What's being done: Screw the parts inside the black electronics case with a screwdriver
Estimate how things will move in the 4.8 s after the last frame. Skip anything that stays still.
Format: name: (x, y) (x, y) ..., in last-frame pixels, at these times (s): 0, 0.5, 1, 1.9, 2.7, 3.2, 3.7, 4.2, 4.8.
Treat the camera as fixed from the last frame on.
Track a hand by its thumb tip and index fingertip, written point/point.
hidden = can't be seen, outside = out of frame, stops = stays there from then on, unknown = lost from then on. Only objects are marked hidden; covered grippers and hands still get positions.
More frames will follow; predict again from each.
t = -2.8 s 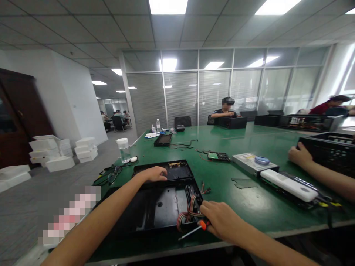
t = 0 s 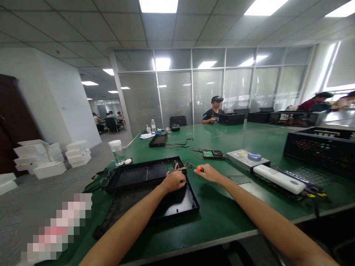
orange-handled screwdriver: (199, 168) (199, 165) (199, 164) (196, 170) (194, 171) (188, 169) (197, 171) (202, 157) (194, 228)
left hand: (185, 183)/(186, 185) (184, 181)/(185, 184) (184, 183)/(186, 181) (185, 183)/(187, 181) (185, 183)/(187, 182) (184, 183)/(185, 183) (184, 184)/(187, 182) (185, 189)/(186, 190) (158, 180)/(155, 174)
right hand: (195, 172)/(200, 174) (197, 169)/(200, 168) (205, 158)/(204, 160) (199, 163)/(199, 165) (197, 164)/(198, 166) (185, 164)/(190, 163) (201, 159)/(202, 165) (211, 156)/(211, 161) (196, 216)/(193, 214)

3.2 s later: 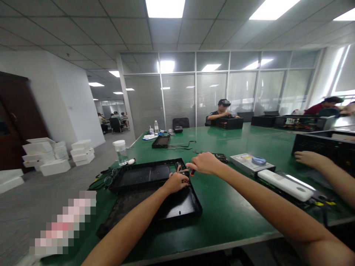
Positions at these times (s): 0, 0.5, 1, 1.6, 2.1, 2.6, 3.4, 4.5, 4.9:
orange-handled screwdriver: (192, 171) (201, 173) (206, 160) (198, 230) (198, 214) (198, 170) (196, 177) (192, 178) (195, 173)
black case panel with ribbon cables: (148, 176) (148, 176) (148, 176) (149, 175) (149, 172) (150, 197) (150, 209) (148, 212) (148, 212)
black case panel with small circuit board: (154, 206) (154, 206) (154, 206) (154, 204) (157, 201) (158, 169) (156, 175) stops
left hand: (188, 185)/(189, 185) (188, 185)/(190, 184) (189, 191)/(190, 192) (162, 181)/(159, 175) (160, 179)/(159, 175) (154, 220)/(155, 215) (160, 186)/(160, 184) (169, 179)/(171, 180) (182, 183)/(184, 182)
right hand: (190, 166)/(194, 165) (205, 161)/(206, 168) (215, 158)/(215, 164) (200, 218)/(197, 216) (202, 210)/(198, 211) (195, 178)/(190, 171) (194, 182)/(199, 187) (191, 183)/(196, 188) (193, 177)/(198, 184)

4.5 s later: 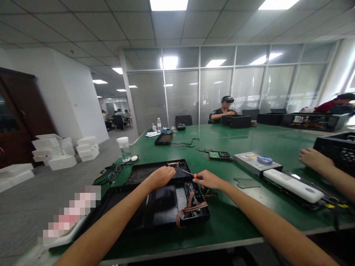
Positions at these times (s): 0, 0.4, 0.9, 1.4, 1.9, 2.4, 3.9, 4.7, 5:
orange-handled screwdriver: (195, 176) (199, 171) (200, 169) (202, 168) (198, 174) (198, 173) (196, 176) (193, 174) (185, 174)
left hand: (172, 177)/(174, 177) (185, 181)/(187, 180) (186, 185)/(188, 186) stops
right hand: (194, 181)/(199, 186) (196, 175)/(201, 182) (200, 173)/(200, 168) (208, 161)/(210, 164) (202, 167)/(204, 169) (203, 168)/(204, 170) (201, 172)/(202, 173) (194, 164)/(201, 170) (181, 167)/(186, 164)

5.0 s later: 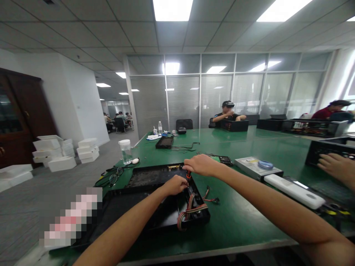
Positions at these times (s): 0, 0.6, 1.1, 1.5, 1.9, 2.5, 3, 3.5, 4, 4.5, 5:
orange-handled screwdriver: (189, 177) (189, 175) (205, 170) (207, 159) (210, 162) (219, 233) (199, 196) (204, 176) (204, 172) (206, 169) (208, 168)
black case panel with ribbon cables: (153, 213) (153, 213) (153, 213) (153, 213) (153, 213) (154, 215) (152, 197) (153, 176) stops
black case panel with small circuit board: (160, 176) (160, 176) (160, 176) (160, 176) (160, 176) (162, 173) (159, 164) (156, 203) stops
left hand: (186, 187)/(189, 189) (186, 187)/(189, 189) (186, 187)/(189, 188) (184, 183)/(186, 183) (166, 198)/(165, 197) (163, 186)/(160, 186) (161, 178)/(163, 174) (155, 228)/(158, 224) (190, 191)/(192, 188) (193, 185)/(190, 186) (191, 185)/(189, 188)
right hand: (184, 169)/(189, 167) (185, 166)/(190, 165) (213, 163)/(212, 168) (207, 166)/(207, 164) (204, 166)/(205, 173) (223, 233)/(218, 235) (201, 199)/(201, 197) (206, 177)/(202, 174) (202, 173)/(204, 175) (203, 171)/(207, 174) (204, 169)/(208, 173)

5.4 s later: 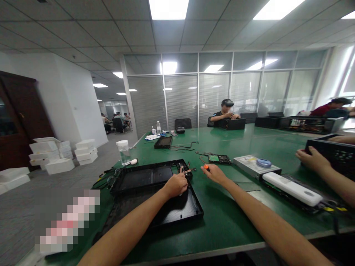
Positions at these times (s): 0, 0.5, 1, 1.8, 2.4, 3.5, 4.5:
orange-handled screwdriver: (206, 167) (201, 168) (199, 174) (199, 174) (191, 176) (193, 174) (190, 174)
right hand: (203, 169)/(206, 173) (207, 160)/(204, 163) (203, 166)/(204, 168) (202, 167)/(203, 169) (189, 172)/(196, 172) (195, 168)/(197, 168) (188, 169)/(191, 165)

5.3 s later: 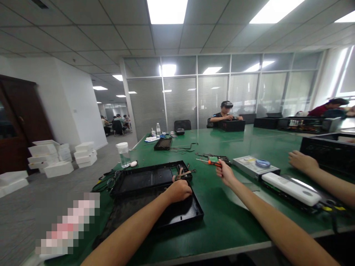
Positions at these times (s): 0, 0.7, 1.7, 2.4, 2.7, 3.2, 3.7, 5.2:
orange-handled screwdriver: (210, 163) (199, 215) hidden (196, 181) (200, 186) (198, 184) (202, 175) (202, 166)
black case panel with ribbon cables: (150, 180) (151, 179) (154, 193) (151, 207) (145, 210) stops
black case panel with small circuit board: (154, 210) (154, 210) hidden (160, 175) stops
left hand: (190, 193)/(191, 196) (163, 181)/(162, 175) (153, 216)/(152, 215) (161, 190)/(162, 184) (157, 189)/(159, 185) (165, 190)/(166, 190) (170, 179)/(169, 179) (181, 187)/(182, 188)
right hand: (219, 160)/(219, 166) (201, 216)/(197, 211) unknown

